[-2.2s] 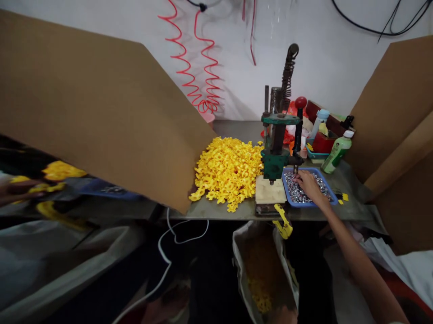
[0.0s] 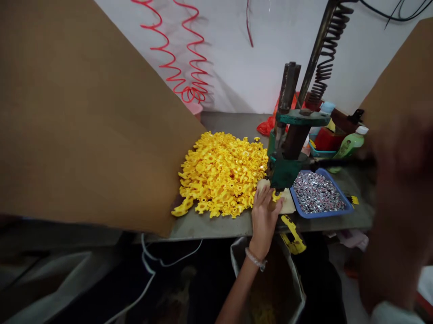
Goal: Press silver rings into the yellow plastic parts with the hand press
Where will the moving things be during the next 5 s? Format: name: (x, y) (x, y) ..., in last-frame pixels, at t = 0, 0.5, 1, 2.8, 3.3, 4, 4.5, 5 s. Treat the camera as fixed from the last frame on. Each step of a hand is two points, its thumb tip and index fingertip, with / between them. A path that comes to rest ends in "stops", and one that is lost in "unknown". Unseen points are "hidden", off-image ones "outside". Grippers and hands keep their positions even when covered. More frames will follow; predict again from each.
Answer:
yellow plastic part: (276, 197) (274, 276) hidden hidden hidden hidden hidden hidden
yellow plastic part: hidden hidden hidden (277, 201) (277, 198) (262, 280) hidden hidden
yellow plastic part: hidden hidden hidden hidden hidden hidden (260, 192) (275, 200)
small silver ring: hidden hidden hidden (278, 200) (272, 228) (262, 280) hidden hidden
left hand: (282, 200)/(276, 189) (253, 195)/(256, 186) (254, 184)/(256, 181) (281, 206)/(280, 194) (281, 201)/(276, 190) (252, 205)/(257, 190) (266, 196)/(260, 179) (278, 206)/(276, 196)

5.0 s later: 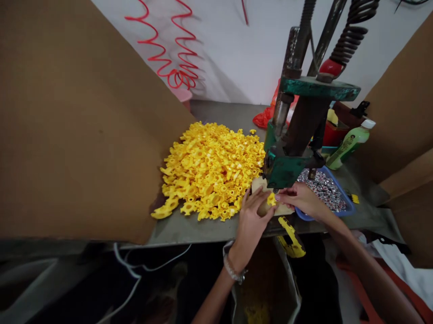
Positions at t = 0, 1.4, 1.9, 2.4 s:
black press lever with red knob: (331, 69) hidden (356, 52) (356, 52)
yellow plastic part: (272, 199) (274, 196) (265, 244) hidden
left hand: (275, 206)/(273, 195) (280, 200)/(275, 192) (250, 193)/(249, 176) (256, 181)/(252, 165)

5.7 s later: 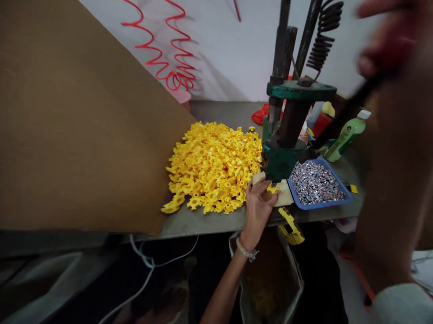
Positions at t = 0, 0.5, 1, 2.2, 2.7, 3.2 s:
black press lever with red knob: hidden (319, 65) (319, 65) (319, 65) (324, 61) (330, 57)
yellow plastic part: (273, 189) (274, 228) hidden hidden hidden hidden
yellow plastic part: hidden hidden (244, 194) (271, 192) (272, 189) (286, 204)
small silver ring: hidden hidden hidden (271, 191) (279, 197) (287, 203)
left hand: (277, 191)/(273, 183) (255, 209)/(259, 189) (247, 196)/(247, 188) (276, 197)/(263, 177) (276, 194)/(264, 177) (246, 218)/(240, 197)

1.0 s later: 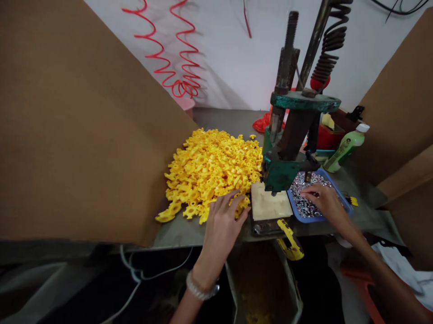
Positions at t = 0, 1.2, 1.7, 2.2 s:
black press lever with red knob: (320, 83) (320, 83) (326, 78) (332, 74)
yellow plastic part: (244, 203) (272, 202) (272, 199) (286, 216)
small silver ring: hidden (272, 201) (279, 207) (287, 215)
left hand: (246, 205)/(246, 197) (276, 207)/(263, 187) (276, 204)/(264, 186) (245, 229)/(239, 207)
right hand: (303, 192)/(301, 194) (305, 198)/(291, 187) unknown

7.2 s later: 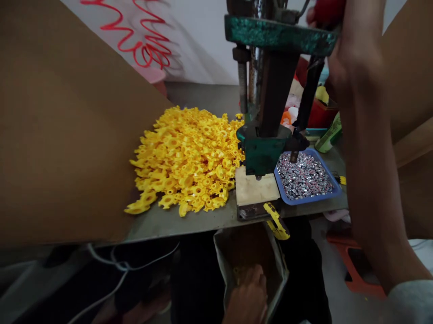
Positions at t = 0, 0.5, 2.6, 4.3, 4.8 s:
black press lever with red knob: (328, 12) (315, 24) (315, 24) (314, 28) (316, 23)
yellow plastic part: hidden (223, 199) (252, 252) hidden hidden
left hand: (259, 298)/(268, 277) (223, 205)/(222, 199) (238, 214)/(244, 193) (258, 191)/(258, 186) (260, 188)/(250, 179)
right hand: outside/(305, 1) (292, 179)/(293, 178) (324, 127)/(317, 126) outside/(306, 15) unknown

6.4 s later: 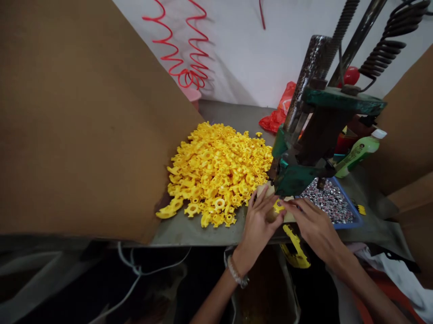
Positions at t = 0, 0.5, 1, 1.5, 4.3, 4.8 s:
black press lever with red knob: (351, 77) (357, 75) (366, 71) stops
yellow plastic part: (278, 207) (281, 205) (278, 264) hidden hidden hidden
yellow plastic part: hidden hidden hidden (274, 203) (275, 270) hidden
left hand: (284, 212)/(282, 199) (285, 207)/(282, 199) (253, 203)/(252, 182) (274, 206)/(280, 201) (261, 203)/(264, 192) (264, 198)/(266, 191)

